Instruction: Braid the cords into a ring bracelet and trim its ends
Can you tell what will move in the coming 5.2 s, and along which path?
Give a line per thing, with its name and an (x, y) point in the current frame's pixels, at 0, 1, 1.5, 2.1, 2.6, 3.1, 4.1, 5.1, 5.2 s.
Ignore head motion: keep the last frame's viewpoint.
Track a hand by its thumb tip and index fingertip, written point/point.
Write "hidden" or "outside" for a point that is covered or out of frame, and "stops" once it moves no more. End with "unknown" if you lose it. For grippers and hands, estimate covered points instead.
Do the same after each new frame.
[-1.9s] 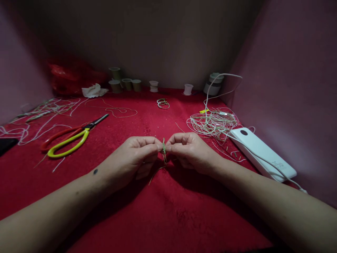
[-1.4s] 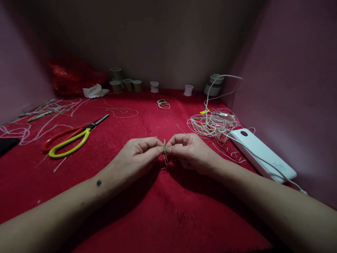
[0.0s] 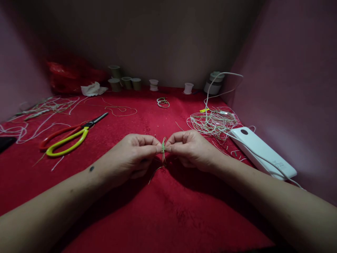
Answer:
green braided cord ring with loose ends: (163, 148) (166, 150) (166, 146) (166, 144) (167, 141) (168, 143) (167, 147) (163, 149) (163, 151)
left hand: (166, 146)/(159, 154) (164, 152)/(161, 154) (166, 147)/(162, 152) (167, 145)/(167, 152) (166, 148)/(164, 139) (173, 153)/(170, 153) (171, 158)/(164, 167) (164, 151)/(167, 163) (164, 151)/(163, 162)
right hand: (162, 150)/(167, 151) (169, 153)/(172, 150) (169, 146)/(170, 145) (168, 149)/(163, 147) (167, 145)/(166, 147) (169, 149)/(166, 144) (171, 147)/(165, 138) (172, 154)/(163, 146) (172, 157)/(163, 149)

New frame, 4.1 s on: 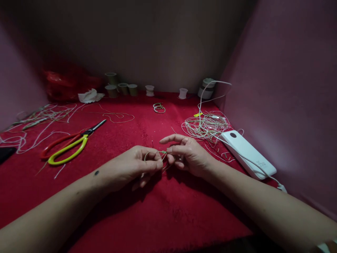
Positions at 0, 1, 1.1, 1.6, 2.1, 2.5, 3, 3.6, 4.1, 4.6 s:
green braided cord ring with loose ends: (163, 153) (159, 155) (159, 157) (159, 156) (159, 160) (159, 158) (162, 157) (162, 155) (167, 173) (162, 158)
left hand: (167, 163)/(161, 171) (161, 157)/(163, 168) (160, 157)/(160, 167) (160, 155)/(155, 161) (159, 154)/(156, 160) (150, 144)/(149, 137) (164, 150)/(162, 163) (162, 150)/(161, 153) (162, 160)/(166, 163) (162, 153)/(161, 158)
right hand: (166, 153)/(161, 144) (168, 159)/(159, 152) (168, 162)/(159, 155) (169, 164)/(158, 156) (160, 162)/(158, 165) (160, 156)/(160, 160) (160, 154)/(162, 164) (162, 153)/(163, 162) (164, 163)/(165, 171) (161, 163)/(162, 169)

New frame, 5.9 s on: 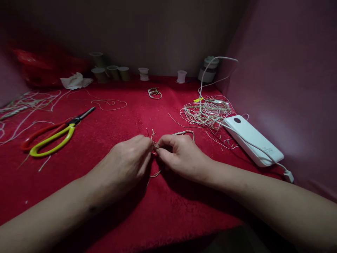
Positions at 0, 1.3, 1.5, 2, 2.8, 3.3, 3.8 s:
left hand: (150, 150)/(147, 160) (159, 146)/(151, 158) (159, 146)/(152, 157) (157, 147)/(152, 157) (156, 148)/(151, 158) (158, 148)/(150, 159) (161, 147)/(153, 158)
right hand: (160, 151)/(159, 158) (160, 145)/(158, 149) (161, 144)/(159, 148) (162, 145)/(161, 150) stops

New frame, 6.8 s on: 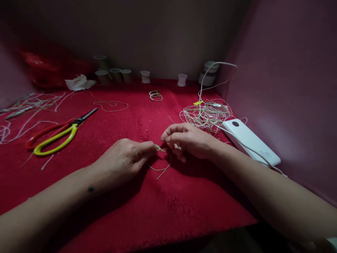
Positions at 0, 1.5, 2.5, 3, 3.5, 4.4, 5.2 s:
green braided cord ring with loose ends: (160, 149) (159, 153) (160, 154) (154, 155) (159, 153) (159, 146) (158, 151)
left hand: (154, 156)/(157, 159) (159, 149)/(155, 160) (157, 154)/(154, 161) (154, 153)/(152, 163) (154, 160)/(152, 168) (155, 149)/(153, 156) (157, 144)/(150, 157)
right hand: (166, 144)/(163, 143) (160, 152)/(163, 158) (162, 158)/(168, 162) (158, 156)/(165, 161) (161, 147)/(164, 151) (166, 136)/(169, 138) (164, 143)/(167, 147)

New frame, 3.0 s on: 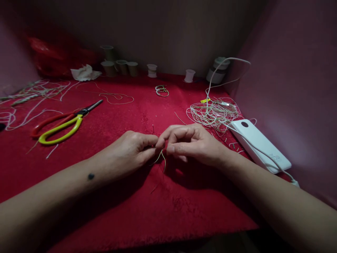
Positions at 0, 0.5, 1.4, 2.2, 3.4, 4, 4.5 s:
green braided cord ring with loose ends: (161, 151) (166, 149) (166, 142) (167, 147) (167, 154) (166, 138) (165, 135)
left hand: (161, 149)/(157, 159) (160, 155)/(158, 164) (162, 144)/(159, 151) (166, 140)/(159, 153) (165, 158)/(154, 168) (163, 142)/(160, 150) (158, 136)/(160, 140)
right hand: (167, 152)/(173, 157) (170, 143)/(172, 147) (175, 132)/(178, 134) (172, 139)/(176, 143) (168, 148)/(175, 149) (177, 124)/(177, 127) (180, 125)/(183, 121)

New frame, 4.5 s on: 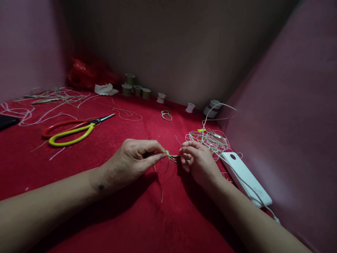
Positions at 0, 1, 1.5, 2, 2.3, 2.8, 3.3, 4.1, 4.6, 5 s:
green braided cord ring with loose ends: (168, 155) (168, 161) (168, 159) (167, 160) (167, 161) (166, 160) (165, 158) (165, 161) stops
left hand: (164, 155)/(165, 158) (161, 157)/(165, 161) (163, 155)/(166, 157) (165, 159)/(166, 167) (165, 160)/(166, 167) (164, 159)/(167, 164) (166, 157)/(163, 163) (167, 161)/(161, 166) stops
right hand: (182, 148)/(185, 146) (168, 159)/(171, 169) (167, 159)/(170, 169) (166, 161)/(168, 172) (166, 160)/(169, 171) (165, 158)/(169, 170) (165, 160)/(168, 164) (162, 163)/(165, 169) stops

